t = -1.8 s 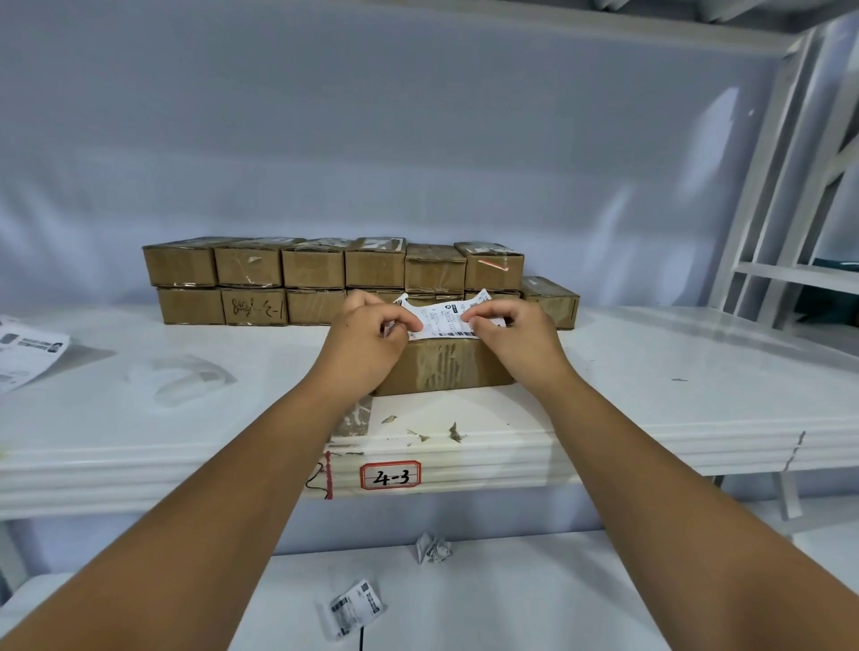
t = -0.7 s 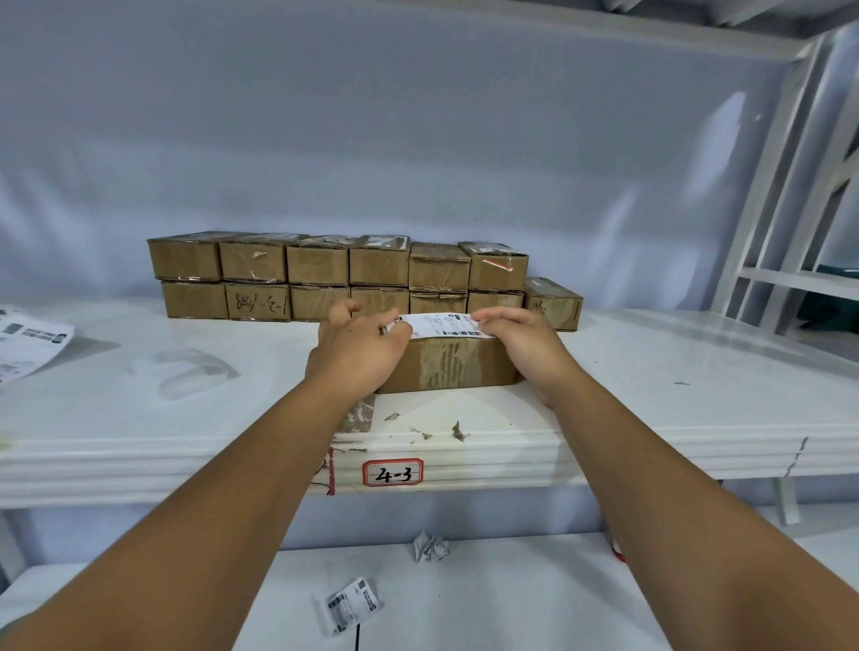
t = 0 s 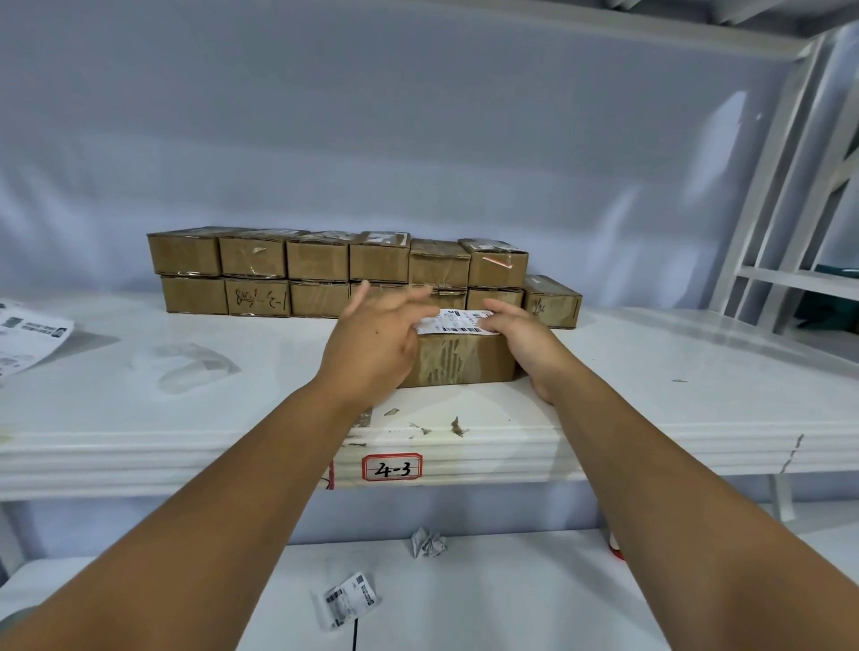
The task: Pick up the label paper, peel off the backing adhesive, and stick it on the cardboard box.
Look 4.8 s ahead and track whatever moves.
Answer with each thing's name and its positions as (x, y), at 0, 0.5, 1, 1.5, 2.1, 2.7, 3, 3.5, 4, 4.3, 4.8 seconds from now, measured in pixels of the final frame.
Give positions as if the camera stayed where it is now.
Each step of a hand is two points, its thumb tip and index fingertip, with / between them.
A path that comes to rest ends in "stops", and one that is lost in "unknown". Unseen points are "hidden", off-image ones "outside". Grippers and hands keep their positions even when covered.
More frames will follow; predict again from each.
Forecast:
taped brown cardboard box: (446, 354) (450, 353) (455, 351) (444, 352) (439, 349) (442, 357) (454, 352) (529, 326) (632, 342) (627, 349) (664, 346)
white shipping label: (450, 321) (453, 322) (451, 319) (445, 320) (441, 320) (448, 321) (445, 316) (541, 293) (651, 311) (650, 319) (689, 323)
left hand: (408, 320)/(437, 299) (429, 318)/(433, 314) (441, 333)/(457, 313) (439, 334)/(406, 303) (393, 301)/(388, 293) (425, 299)/(421, 307) (444, 325)/(423, 303) (524, 310)/(512, 296) (634, 349)/(626, 325) (615, 371)/(635, 348) (531, 319)/(545, 312)
right hand: (479, 321)/(475, 300) (503, 320)/(469, 309) (492, 311)/(467, 306) (492, 313)/(476, 301) (495, 310)/(485, 291) (478, 302)/(478, 313) (457, 307)/(459, 303) (537, 295)/(546, 292) (678, 317)/(664, 314) (698, 323)/(674, 320) (561, 318)/(546, 296)

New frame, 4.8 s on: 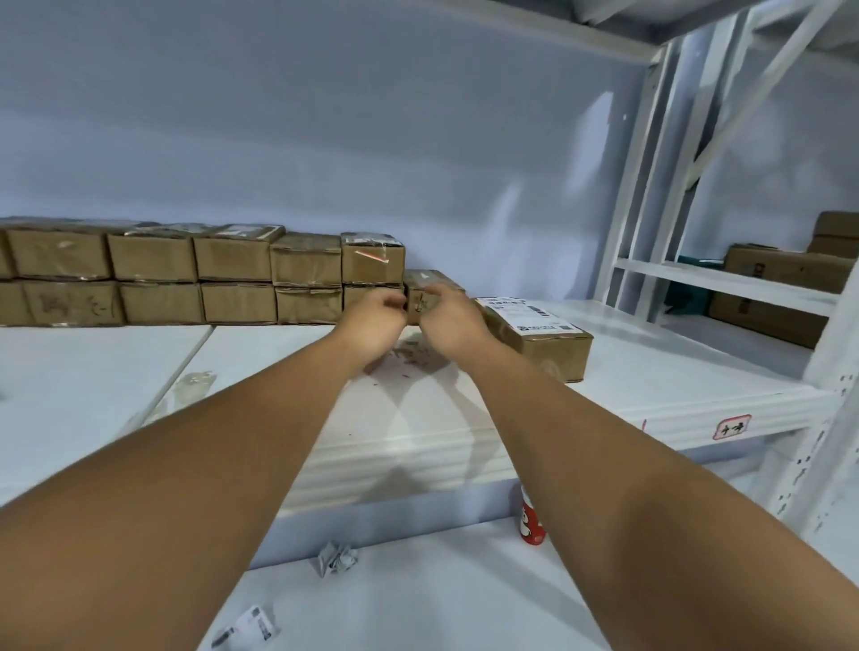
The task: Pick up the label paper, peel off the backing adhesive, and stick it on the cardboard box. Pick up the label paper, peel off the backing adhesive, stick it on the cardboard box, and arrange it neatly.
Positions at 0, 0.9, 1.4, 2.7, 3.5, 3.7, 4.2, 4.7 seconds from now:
cardboard box with black scribble: (427, 290) (432, 301) (417, 312) (229, 367) stops
left hand: (401, 317)/(418, 308) (437, 297)/(430, 282) (415, 320)/(416, 323) (193, 386)/(167, 311) outside outside outside outside
right hand: (429, 314)/(418, 291) (450, 286)/(454, 288) (436, 317)/(434, 316) (238, 336)/(265, 317) outside outside outside outside

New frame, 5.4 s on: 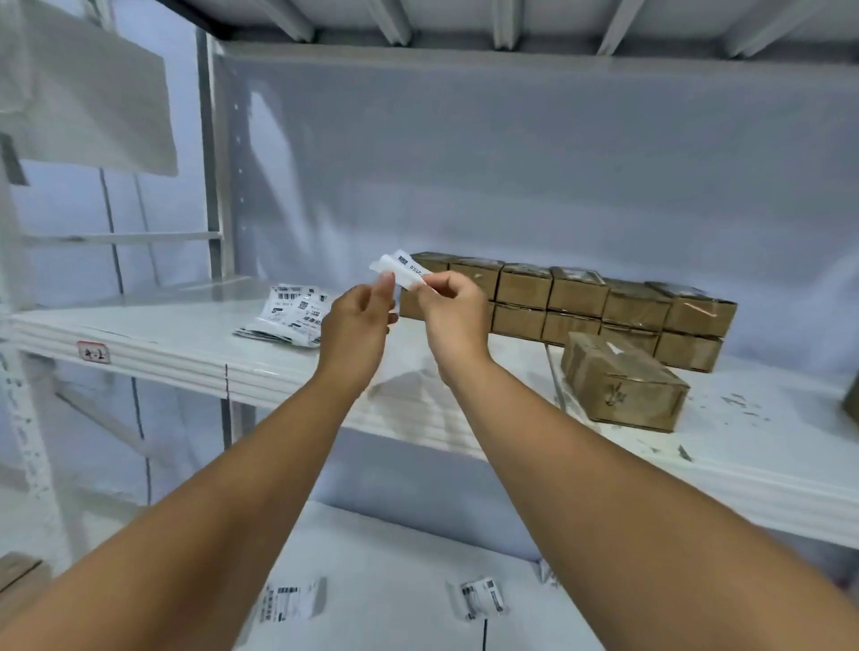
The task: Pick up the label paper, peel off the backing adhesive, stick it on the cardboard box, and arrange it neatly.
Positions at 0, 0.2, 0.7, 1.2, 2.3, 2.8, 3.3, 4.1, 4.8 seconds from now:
white shipping label: (405, 268) (451, 273) (538, 278) (562, 278) (674, 295) (673, 283) (676, 327) (673, 301) (626, 336)
translucent label backing sheet: (384, 267) (426, 274) (441, 320) (453, 361) stops
left hand: (396, 272)/(402, 307) (438, 291)/(449, 306) (418, 365)/(419, 350) (422, 340)/(394, 338) (618, 326)/(644, 304) (655, 335)/(666, 270) (684, 288)/(687, 268) (641, 291)/(652, 265) (601, 326)/(602, 303)
right hand: (414, 284)/(413, 286) (448, 298)/(447, 298) (597, 275)/(594, 273) (614, 270)/(608, 265) (698, 295)/(689, 289) (727, 315)/(755, 286) (735, 287)/(739, 252) (711, 263)/(734, 260) (642, 322)/(667, 331)

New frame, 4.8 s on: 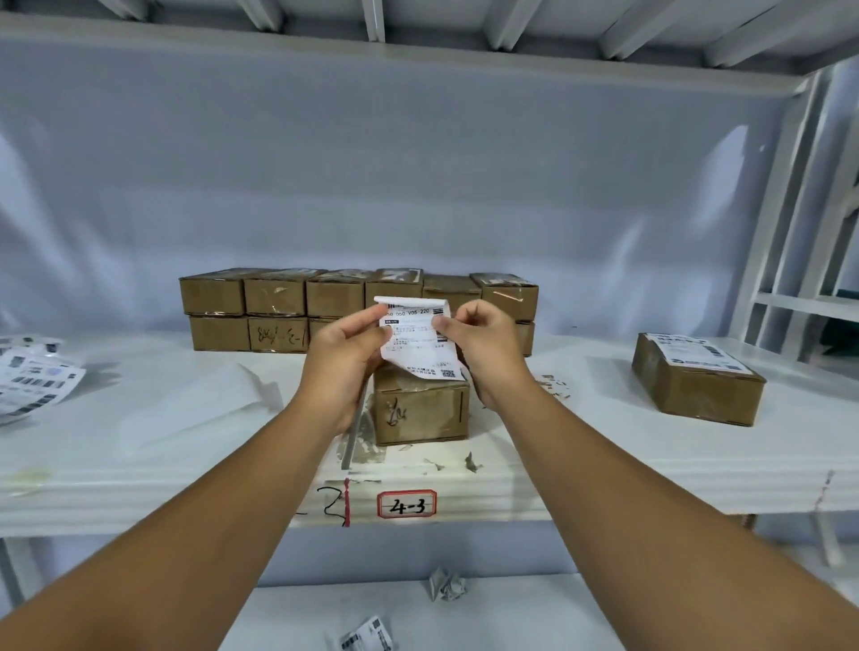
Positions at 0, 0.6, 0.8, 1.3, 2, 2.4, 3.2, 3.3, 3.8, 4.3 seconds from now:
white shipping label: (417, 337) (418, 330) (426, 327) (425, 339) (426, 340) (426, 343) (426, 345) (427, 350) (423, 356) (427, 359)
left hand: (386, 331)/(388, 305) (382, 328)/(385, 300) (389, 323)/(391, 300) (393, 345)/(416, 330) (392, 361)/(414, 327) (394, 366)/(418, 336) (396, 369)/(429, 345) (399, 372)/(433, 351) (395, 371)/(435, 361) (398, 367)/(435, 353)
right hand: (432, 320)/(451, 326) (438, 344)/(424, 319) (441, 339)/(426, 329) (438, 352)/(421, 340) (442, 360)/(418, 345) (446, 359)/(421, 349) (444, 358)/(419, 356) (442, 356)/(419, 357) (422, 353)/(413, 363) (436, 358)/(426, 353)

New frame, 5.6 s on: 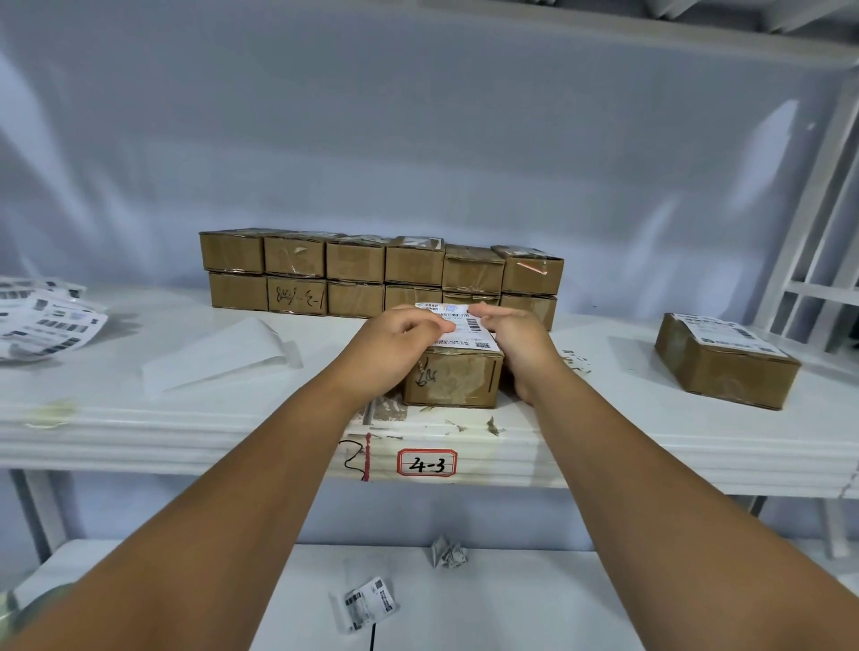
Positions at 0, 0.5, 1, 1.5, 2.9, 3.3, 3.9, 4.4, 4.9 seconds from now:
taped brown cardboard box: (726, 362) (726, 362) (726, 362) (726, 362) (726, 362) (726, 362) (718, 357) (737, 357) (748, 354)
cardboard box with black scribble: (454, 368) (456, 376) (454, 377) (454, 376) (469, 362) (594, 361) (642, 350) (667, 354) (682, 357)
white shipping label: (456, 326) (456, 335) (455, 339) (454, 337) (469, 322) (592, 324) (638, 320) (663, 325) (679, 326)
left hand: (440, 319)/(463, 325) (437, 315)/(453, 324) (430, 328)/(451, 313) (432, 325)/(436, 317) (440, 351)/(450, 319) (595, 366)/(600, 326) (632, 355)/(630, 315) (644, 376)/(666, 332) (648, 388)/(695, 333)
right hand: (484, 325)/(464, 307) (469, 327)/(449, 309) (462, 330)/(435, 312) (465, 327)/(456, 316) (486, 348)/(480, 320) (635, 344)/(621, 343) (702, 363)/(729, 345) (732, 367)/(740, 341) (756, 371)/(739, 334)

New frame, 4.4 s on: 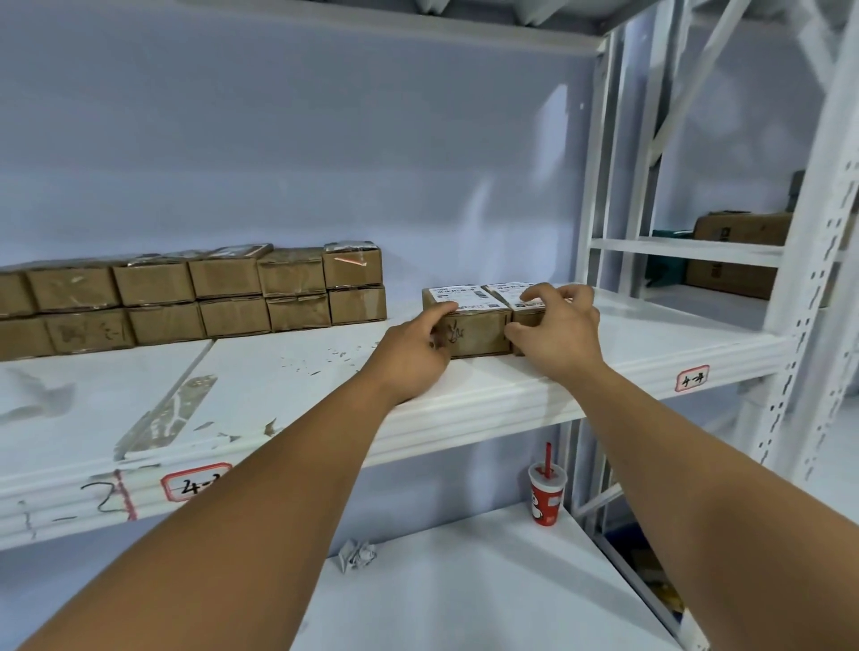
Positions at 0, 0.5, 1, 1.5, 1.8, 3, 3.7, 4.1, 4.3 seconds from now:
taped brown cardboard box: (521, 314) (532, 309) (534, 311) (549, 313) stops
white shipping label: (511, 293) (518, 288) (524, 291) (533, 291) stops
cardboard box with orange streak: (353, 264) (353, 264) (353, 264) (353, 264) (353, 264) (333, 224) (211, 359) (213, 370) (213, 369)
left hand: (441, 346)/(457, 302) (442, 357)/(474, 300) (441, 343)/(439, 289) (280, 347)/(287, 303) (271, 348)/(277, 311) (270, 302)/(273, 276) (187, 359)/(197, 347) (177, 383)/(177, 342) (170, 384)/(163, 330)
right hand: (513, 324)/(520, 299) (533, 323)/(522, 293) (536, 318)/(543, 276) (342, 339)/(335, 321) (328, 340)/(328, 306) (315, 253)/(348, 229) (193, 366)/(210, 323) (205, 375)/(208, 339) (205, 373)/(210, 333)

